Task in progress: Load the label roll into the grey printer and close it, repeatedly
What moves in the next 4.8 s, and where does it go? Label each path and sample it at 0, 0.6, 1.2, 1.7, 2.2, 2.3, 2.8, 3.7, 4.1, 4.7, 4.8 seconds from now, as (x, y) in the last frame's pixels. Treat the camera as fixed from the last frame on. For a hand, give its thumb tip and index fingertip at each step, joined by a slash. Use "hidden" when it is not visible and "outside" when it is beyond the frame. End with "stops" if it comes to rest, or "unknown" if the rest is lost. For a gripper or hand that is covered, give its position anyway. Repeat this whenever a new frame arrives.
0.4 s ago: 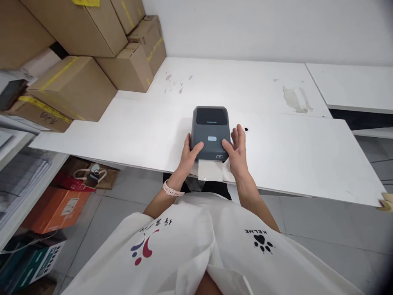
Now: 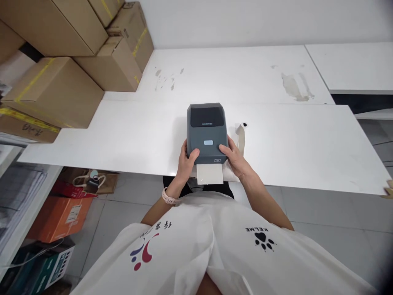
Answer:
grey label printer: (207, 134) (208, 134) (207, 135) (208, 138) (208, 126) (206, 119) stops
large white label roll: (205, 130) (205, 130) (205, 130) (205, 130) (205, 130) (205, 130) (201, 129) (232, 105) stops
small white label roll: (242, 129) (242, 129) (242, 129) (242, 129) (242, 129) (242, 129) (242, 129) (242, 129) (242, 129) (203, 132) (203, 131)
left hand: (197, 148)/(192, 137) (206, 173)/(201, 179) (188, 155)/(183, 144) (186, 154)/(186, 141) (190, 128)/(183, 113) (192, 135)/(188, 122) stops
right hand: (218, 144)/(222, 131) (218, 144)/(222, 129) (210, 140)/(226, 118) (226, 151)/(228, 134) (237, 98)/(238, 75) (224, 84)/(230, 62) (199, 139)/(193, 118) (228, 110)/(231, 95) (246, 126)/(241, 115) (203, 127)/(199, 125) (203, 130)/(199, 128)

